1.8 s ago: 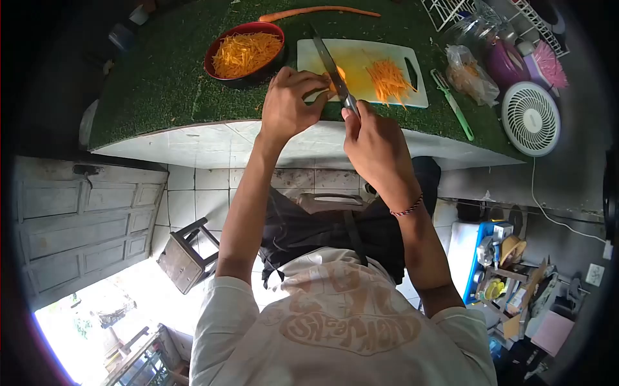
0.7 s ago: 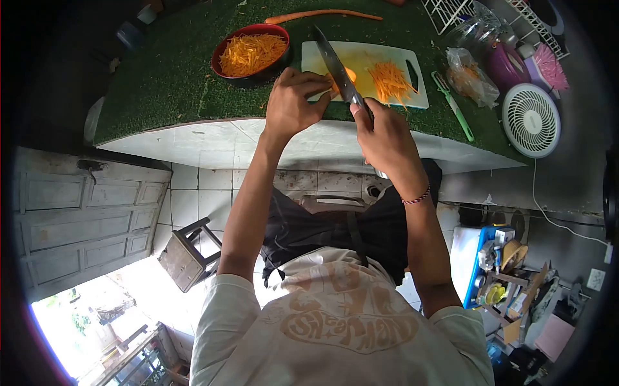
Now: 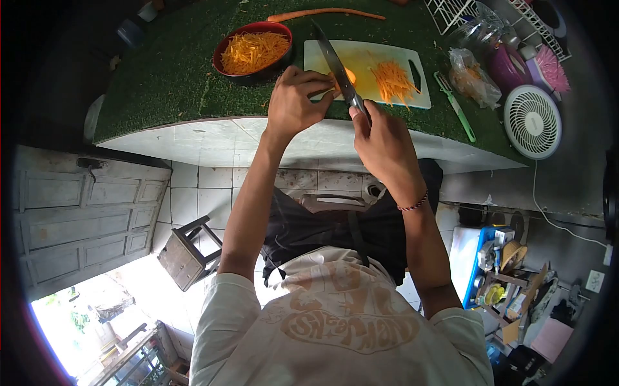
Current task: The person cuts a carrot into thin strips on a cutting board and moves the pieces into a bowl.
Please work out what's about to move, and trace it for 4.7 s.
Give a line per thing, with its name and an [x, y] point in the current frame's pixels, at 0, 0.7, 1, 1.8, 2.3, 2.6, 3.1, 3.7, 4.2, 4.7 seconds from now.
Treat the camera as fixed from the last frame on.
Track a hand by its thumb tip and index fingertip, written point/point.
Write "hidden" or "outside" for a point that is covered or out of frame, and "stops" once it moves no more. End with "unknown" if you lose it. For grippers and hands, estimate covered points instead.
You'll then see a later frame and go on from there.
steel kitchen knife: [348, 92] [347, 93] [346, 90] [357, 88] [375, 97] [374, 96] [377, 97] [346, 98] [343, 93] [338, 93]
short carrot piece: [333, 86] [333, 87] [333, 87] [333, 86] [336, 82] [334, 80] [331, 79] [322, 82] stops
left hand: [328, 94]/[331, 83] [331, 92]/[331, 83] [332, 92]/[332, 83] [331, 93]/[331, 82] [326, 86]/[335, 77] [326, 87]/[331, 82] [317, 80]/[318, 74] [319, 86]/[312, 79] [316, 87]/[318, 75] [317, 88]/[318, 80]
right hand: [351, 114]/[362, 117] [349, 113]/[361, 118] [347, 112]/[360, 118] [363, 103]/[367, 115] [382, 118]/[383, 127] [381, 115]/[382, 125] [384, 116]/[385, 132] [353, 116]/[356, 128] [348, 110]/[353, 126] [342, 114]/[348, 125]

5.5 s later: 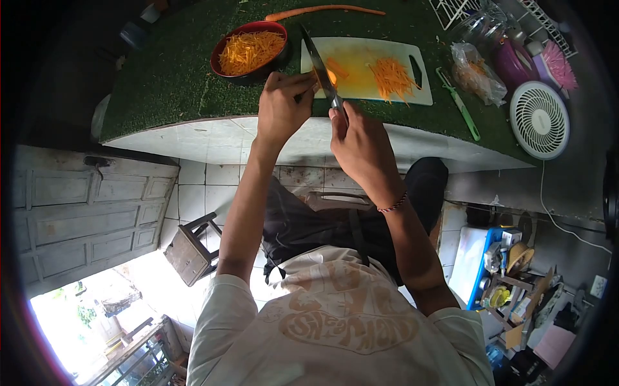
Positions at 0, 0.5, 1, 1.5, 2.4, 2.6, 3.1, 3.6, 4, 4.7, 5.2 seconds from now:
steel kitchen knife: [331, 92] [328, 89] [346, 100] [348, 93] [333, 90] [328, 92] [325, 93] [372, 87] [373, 93] [371, 102] [375, 100]
short carrot piece: [316, 80] [317, 79] [319, 80] [326, 81] [326, 77] [328, 75] [334, 76] [329, 71] [325, 74] [333, 73] [337, 81]
left hand: [312, 87]/[314, 81] [311, 86]/[315, 80] [315, 89]/[318, 78] [329, 104]/[331, 74] [338, 93]/[329, 74] [341, 92]/[334, 76] [341, 82]/[332, 63] [337, 80]/[329, 61] [327, 82]/[326, 71] [336, 66]/[336, 56] [342, 92]/[343, 81]
right hand: [331, 113]/[341, 118] [325, 101]/[337, 109] [354, 117]/[360, 127] [351, 117]/[359, 107] [336, 120]/[345, 101] [331, 123]/[343, 104] [333, 127]/[344, 101] [378, 112]/[372, 117] [380, 120]/[381, 130] [378, 123]/[380, 133] [383, 125]/[387, 138]

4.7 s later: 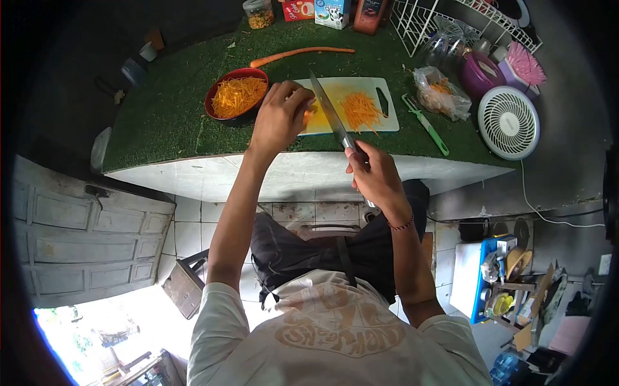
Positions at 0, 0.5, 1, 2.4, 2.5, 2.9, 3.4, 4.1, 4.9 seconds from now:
steel kitchen knife: [341, 134] [344, 132] [342, 129] [336, 124] [334, 124] [326, 119] [331, 126] [328, 122] [329, 117]
short carrot piece: [307, 113] [312, 119] [314, 117] stops
left hand: [309, 106]/[309, 97] [316, 129]/[317, 118] [316, 126]/[314, 113] [320, 128]/[316, 114] [320, 128]/[316, 114] [317, 129]/[315, 114] [312, 130]/[314, 114] stops
right hand: [348, 152]/[352, 161] [353, 153]/[358, 164] [349, 151]/[354, 157] [343, 141]/[348, 149] [340, 141]/[347, 148] [327, 138]/[337, 139] [335, 144]/[343, 151] [333, 138]/[340, 145] [332, 131]/[339, 138]

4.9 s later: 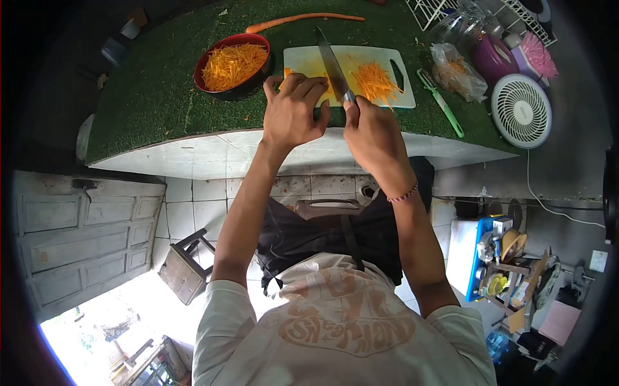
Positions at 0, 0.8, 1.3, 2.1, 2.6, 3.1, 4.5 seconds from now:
steel kitchen knife: [343, 89] [341, 89] [338, 99] [336, 100] [333, 96] [364, 96] [353, 100]
left hand: [322, 105]/[322, 87] [323, 104]/[324, 89] [321, 107]/[323, 89] [322, 106]/[324, 90] [322, 105]/[324, 90] [326, 104]/[332, 88] [338, 109]/[335, 88]
right hand: [347, 105]/[353, 113] [339, 105]/[348, 113] [338, 117]/[347, 125] [337, 122]/[347, 127] [329, 117]/[343, 120] [368, 114]/[373, 124] [360, 119]/[365, 127]

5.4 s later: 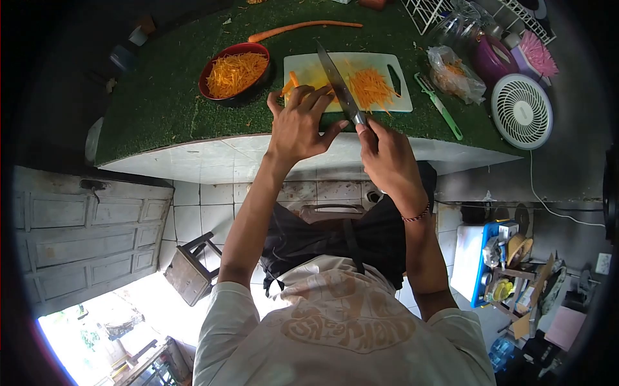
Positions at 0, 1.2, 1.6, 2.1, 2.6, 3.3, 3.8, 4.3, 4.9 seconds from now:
steel kitchen knife: [351, 108] [344, 105] [351, 101] [347, 107] [347, 107] [349, 99] [346, 104] [341, 90] [347, 102]
right hand: [360, 129]/[364, 134] [347, 125]/[355, 127] [359, 115]/[363, 127] [356, 125]/[361, 131] [353, 129]/[361, 132] [356, 116]/[360, 126] [354, 123]/[360, 128] [342, 102]/[350, 109] [355, 118]/[361, 128]

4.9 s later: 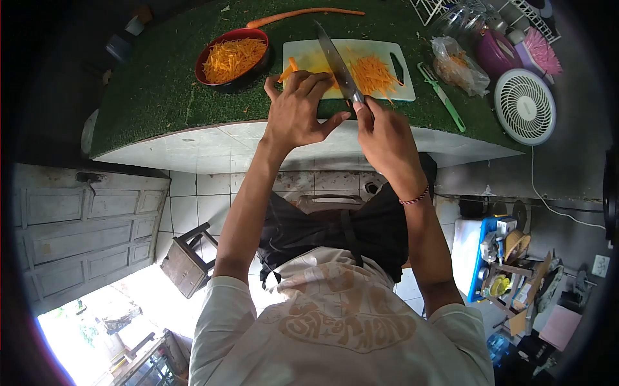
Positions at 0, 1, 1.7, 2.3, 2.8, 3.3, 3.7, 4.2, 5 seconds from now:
steel kitchen knife: [349, 88] [341, 80] [342, 71] [341, 85] [339, 86] [342, 73] [342, 83] [360, 79] [378, 85]
short carrot piece: [329, 81] [327, 81] [325, 83] [326, 82] [325, 81] [326, 81] [324, 81] [312, 89] hidden
left hand: [346, 117]/[330, 81] [341, 115]/[329, 82] [341, 115]/[328, 84] [339, 112]/[329, 83] [338, 112]/[328, 84] [337, 108]/[328, 84] [334, 106]/[324, 85] [317, 90]/[317, 79] [328, 88]/[319, 88]
right hand: [357, 105]/[363, 115] [342, 96]/[352, 103] [347, 83]/[353, 92] [348, 103]/[352, 110] [342, 106]/[352, 110] [348, 84]/[352, 95] [349, 98]/[354, 110] [367, 92]/[368, 105] [385, 101]/[384, 117]

